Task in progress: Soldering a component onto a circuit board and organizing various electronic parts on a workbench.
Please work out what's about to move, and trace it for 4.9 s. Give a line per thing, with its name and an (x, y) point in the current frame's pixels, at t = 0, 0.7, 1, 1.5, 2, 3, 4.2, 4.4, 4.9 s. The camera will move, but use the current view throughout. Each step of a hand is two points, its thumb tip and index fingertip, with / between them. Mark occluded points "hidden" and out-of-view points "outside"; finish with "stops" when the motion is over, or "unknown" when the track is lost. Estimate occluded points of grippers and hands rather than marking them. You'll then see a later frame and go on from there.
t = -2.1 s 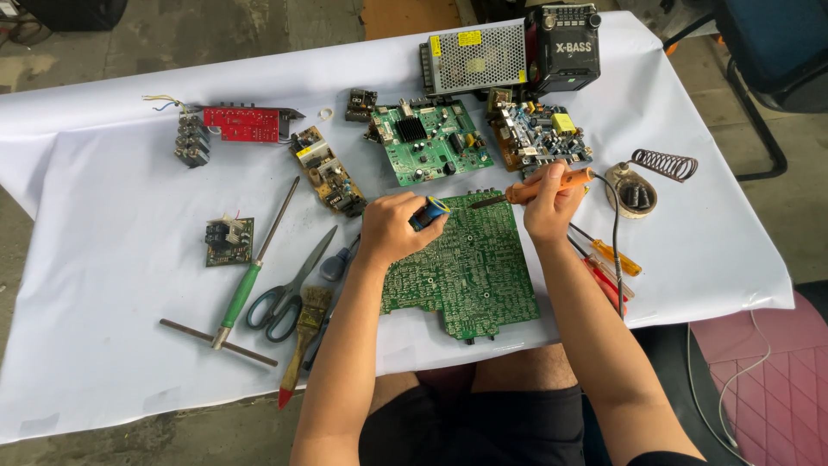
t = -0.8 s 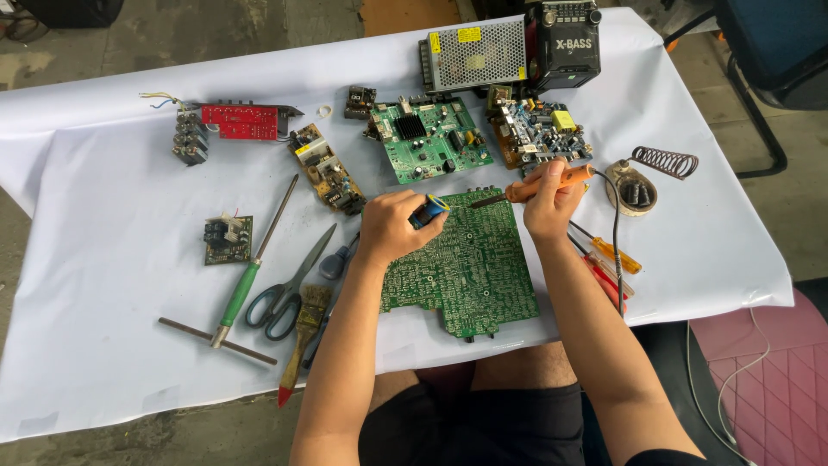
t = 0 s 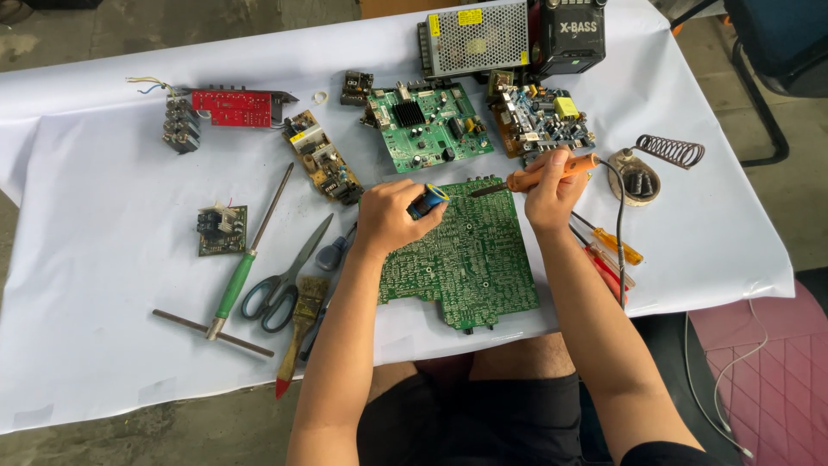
right hand: (562, 153)/(526, 174) (563, 155)/(532, 170) (565, 156)/(535, 171) (567, 155)/(522, 177) (573, 155)/(535, 171) stops

